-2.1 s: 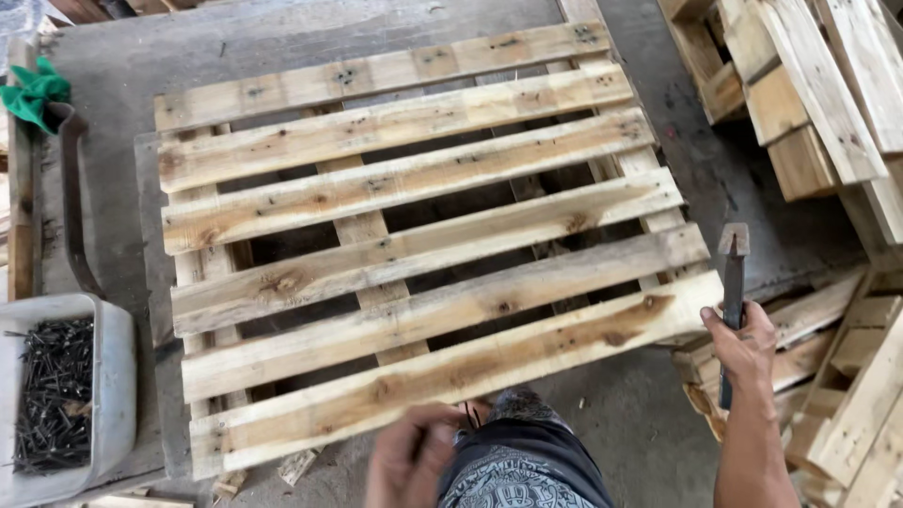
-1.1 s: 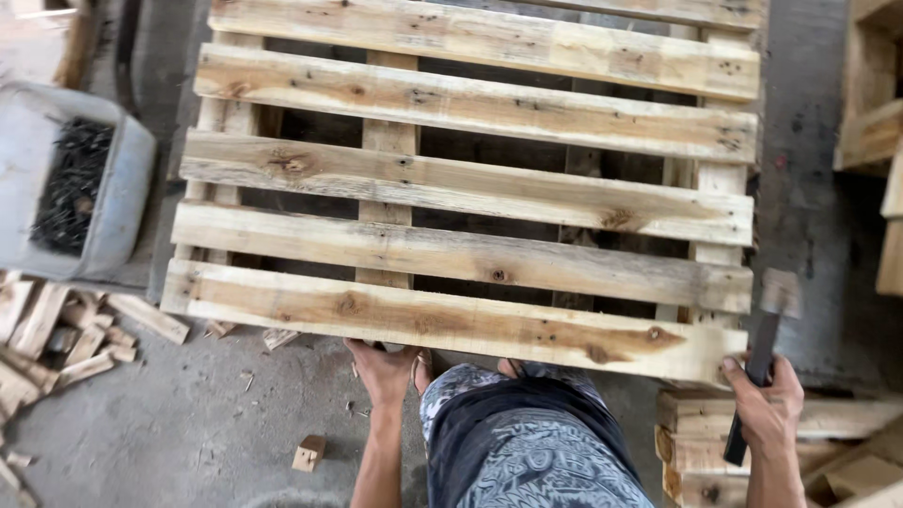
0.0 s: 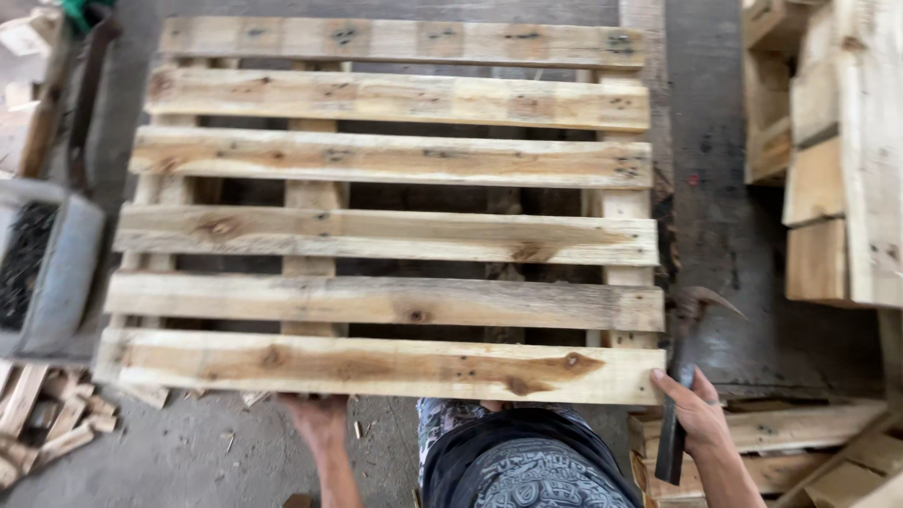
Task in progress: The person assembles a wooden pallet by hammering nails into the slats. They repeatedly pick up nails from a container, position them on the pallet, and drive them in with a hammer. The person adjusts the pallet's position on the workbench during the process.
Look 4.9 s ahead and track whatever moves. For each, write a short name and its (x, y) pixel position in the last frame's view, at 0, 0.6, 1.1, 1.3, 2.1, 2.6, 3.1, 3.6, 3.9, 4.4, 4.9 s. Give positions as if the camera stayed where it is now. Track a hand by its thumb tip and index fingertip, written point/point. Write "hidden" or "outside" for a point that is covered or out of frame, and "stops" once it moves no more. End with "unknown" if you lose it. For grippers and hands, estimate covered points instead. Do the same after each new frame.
rusty claw hammer: (683, 360) (714, 315) (709, 313) (709, 313) (709, 313) (765, 299) (789, 172) (538, 40) (505, 31) (555, 52) (549, 67)
bunch of dark nails: hidden hidden (524, 334) (529, 326) (505, 306) (409, 91) hidden hidden hidden hidden hidden
pale slat with faint bands: (398, 97) (398, 97) (398, 97) (398, 97) (398, 97) (398, 97) (376, 105) (368, 96) (374, 98) stops
left hand: (347, 381)/(276, 378) (401, 417)/(387, 402) (517, 314)/(520, 304) (514, 305)/(520, 295) (511, 293)/(535, 287) (420, 82)/(413, 79) (442, 82)/(431, 94) (445, 81)/(435, 89) (448, 80)/(438, 88) (450, 88)/(442, 95) (451, 84)/(442, 95)
right hand: (660, 371)/(662, 368) (685, 313)/(711, 301) (532, 356)/(536, 343) (539, 348)/(545, 339) (688, 353)/(727, 330) (810, 351)/(821, 339) (838, 139)/(829, 149) (503, 32)/(522, 23) outside (502, 51)/(513, 54) (507, 36)/(512, 41)

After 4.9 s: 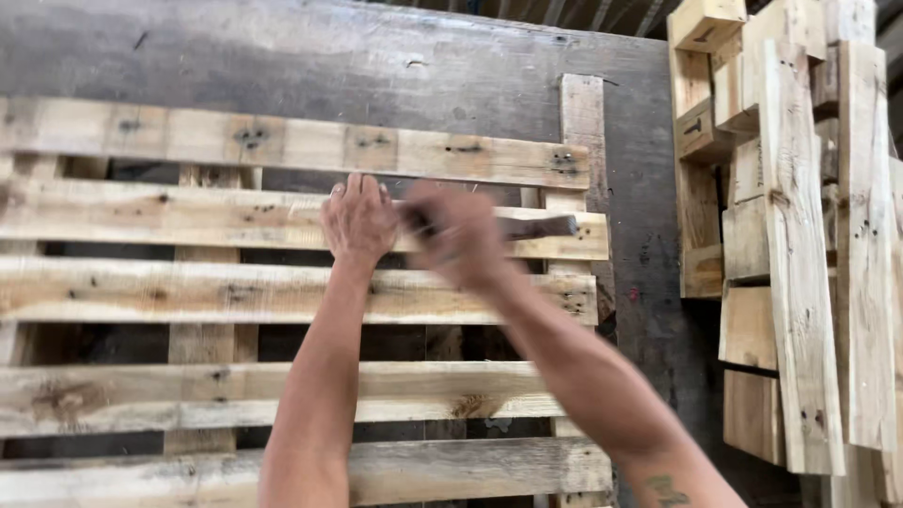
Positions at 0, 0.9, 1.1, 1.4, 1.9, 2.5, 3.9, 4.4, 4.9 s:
rusty claw hammer: (494, 226) (758, 329) (674, 372) (695, 443) (721, 490) (661, 441) stops
bunch of dark nails: hidden (367, 194) (359, 200) (351, 200) (326, 207) hidden hidden hidden hidden
pale slat with faint bands: (296, 220) (312, 223) (342, 233) stops
two-tone slat with two large knots: (275, 394) (275, 394) (275, 394) (275, 394) (275, 394) (289, 381) (346, 359) (293, 370) (293, 370)
left hand: (383, 187)/(373, 196) (375, 188)/(365, 188) (368, 191)/(362, 188) (358, 195)/(355, 194) (361, 208)/(349, 192) (430, 413)/(436, 346) outside (25, 427)/(15, 428) outside
right hand: (446, 191)/(451, 194) (851, 292)/(839, 306) (664, 324)/(695, 325) (686, 387)/(712, 391) outside (628, 467)/(639, 450) (592, 342)/(599, 334) (611, 459)/(619, 435) (608, 476)/(616, 459)

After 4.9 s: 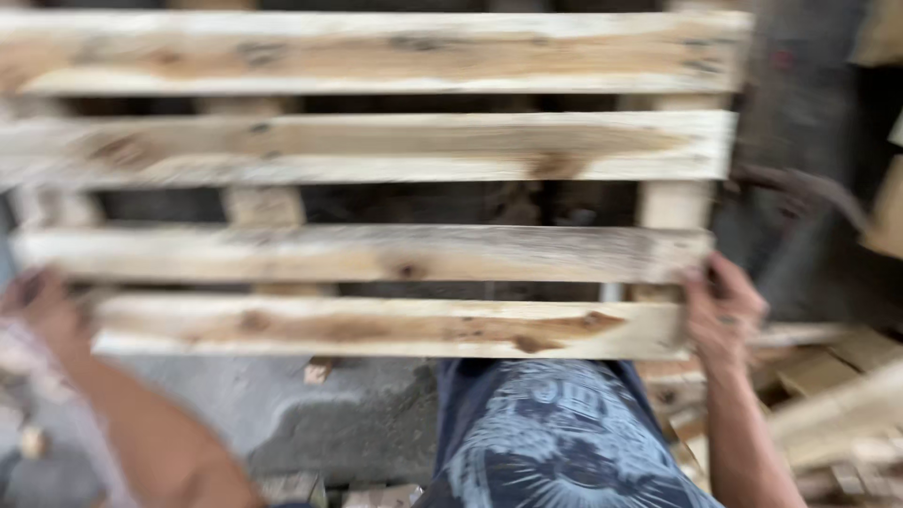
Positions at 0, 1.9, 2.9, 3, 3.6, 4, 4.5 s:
slat with orange streak: (346, 54) (346, 54) (379, 35) (380, 33) (352, 19) stops
two-tone slat with two large knots: (353, 148) (343, 158) (392, 154) stops
left hand: (33, 242)/(30, 241) (75, 170)/(44, 168) outside outside outside outside unknown
right hand: (693, 268)/(707, 253) (696, 185)/(721, 158) (712, 68)/(715, 67) (713, 66)/(716, 67) outside outside (722, 4)/outside

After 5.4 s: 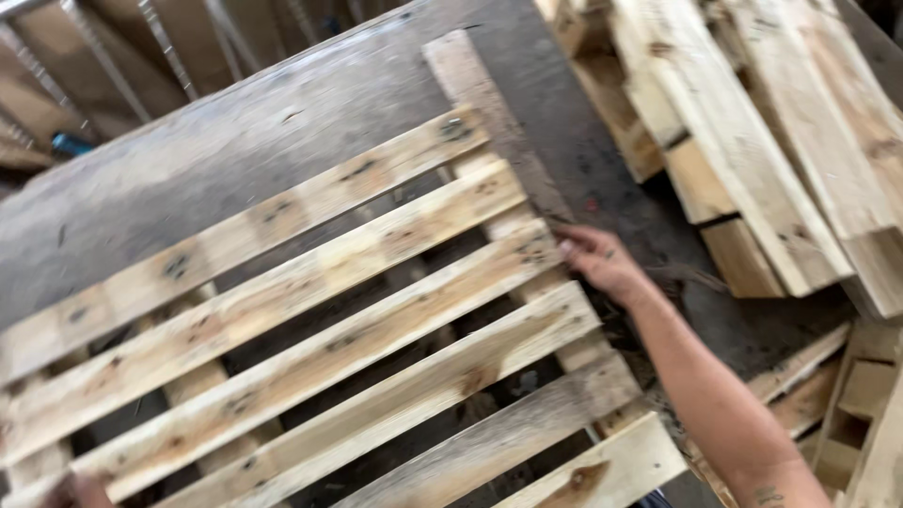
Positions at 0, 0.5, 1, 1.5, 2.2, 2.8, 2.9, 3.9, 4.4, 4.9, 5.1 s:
bunch of dark nails: hidden hidden (441, 407) (474, 475) (501, 451) (325, 401) (327, 400) (322, 456) (326, 502) (323, 507) outside
two-tone slat with two large knots: (374, 419) (423, 384) (350, 421) (350, 421) (350, 421) (345, 409) (345, 410) (339, 445) stops
greyish slat with small knot: (473, 454) (473, 454) (473, 454) (473, 454) (379, 482) outside outside outside outside outside (364, 505)
left hand: (73, 437)/(52, 431) (365, 372)/(351, 360) (434, 391)/(435, 377) (471, 463)/(462, 439) (512, 453)/(506, 433) (335, 383)/(297, 384) (336, 383)/(300, 384) (329, 441)/(310, 442) (337, 491)/(305, 489) (336, 493)/(302, 491) (336, 494)/(299, 494)
right hand: (558, 244)/(557, 228) (516, 311)/(524, 282) (581, 323)/(565, 310) (627, 393)/(614, 351) (613, 369)/(608, 335) (560, 296)/(561, 258) (562, 300)/(564, 261) (598, 308)/(595, 277) (624, 369)/(617, 343) (621, 377)/(614, 349) (621, 381)/(613, 353)

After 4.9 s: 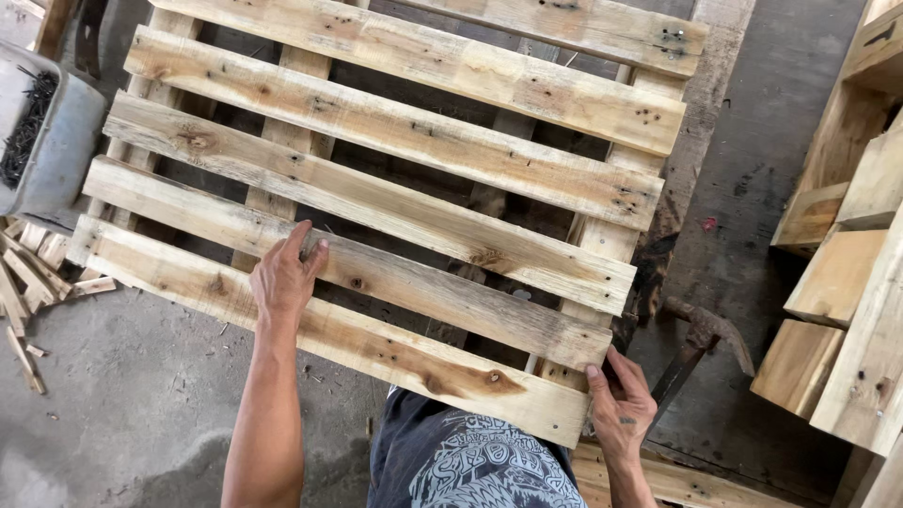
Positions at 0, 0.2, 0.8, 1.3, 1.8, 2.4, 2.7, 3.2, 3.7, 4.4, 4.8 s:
rusty claw hammer: (677, 371) (677, 371) (677, 371) (677, 371) (677, 371) (677, 371) (677, 371) (686, 379) (679, 401) (635, 480) (640, 497)
bunch of dark nails: (312, 244) (308, 246) (370, 288) (457, 334) (483, 343) (489, 392) (473, 469) (515, 355) (562, 341) stops
left hand: (327, 244)/(307, 221) (326, 245)/(303, 222) (368, 277)/(378, 259) (458, 328)/(469, 319) (491, 341)/(500, 333) (509, 420)/(512, 410) (474, 492)/(487, 472) (534, 381)/(543, 373) (571, 345)/(583, 336) (562, 341)/(581, 342) (555, 345)/(575, 346)
right hand: (592, 368)/(609, 347) (589, 370)/(605, 349) (583, 372)/(598, 348) (580, 374)/(596, 352) (586, 372)/(602, 351) (517, 429)/(522, 429) (482, 482)/(496, 495) (638, 399)/(682, 404) (642, 422)/(653, 423) (595, 490)/(635, 472) (600, 493)/(638, 476)

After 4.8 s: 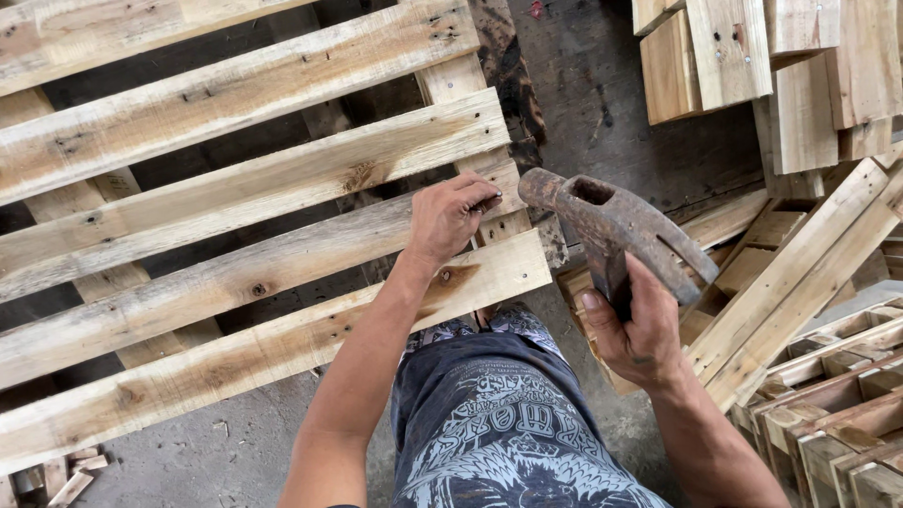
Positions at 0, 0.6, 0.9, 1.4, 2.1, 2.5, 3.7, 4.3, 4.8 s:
rusty claw hammer: (610, 258) (564, 242) (624, 244) (622, 254) (575, 211) (605, 197) (559, 215) (571, 223) (543, 100)
bunch of dark nails: (483, 205) (480, 205) (432, 196) (435, 201) (439, 206) (439, 200) (434, 200) (431, 199) (365, 162)
left hand: (480, 206)/(495, 193) (493, 203)/(498, 194) (450, 188)/(443, 172) (427, 209)/(407, 182) (443, 190)/(430, 169) (445, 192)/(429, 176) (440, 192)/(424, 178) (447, 191)/(429, 171) (408, 203)/(383, 135)
right hand: (585, 286)/(603, 249) (567, 275)/(583, 234) (593, 277)/(612, 244) (579, 295)/(598, 257) (585, 246)/(589, 206) (598, 228)/(610, 211) (565, 220)/(579, 221) (565, 247)/(580, 234) (511, 151)/(534, 131)

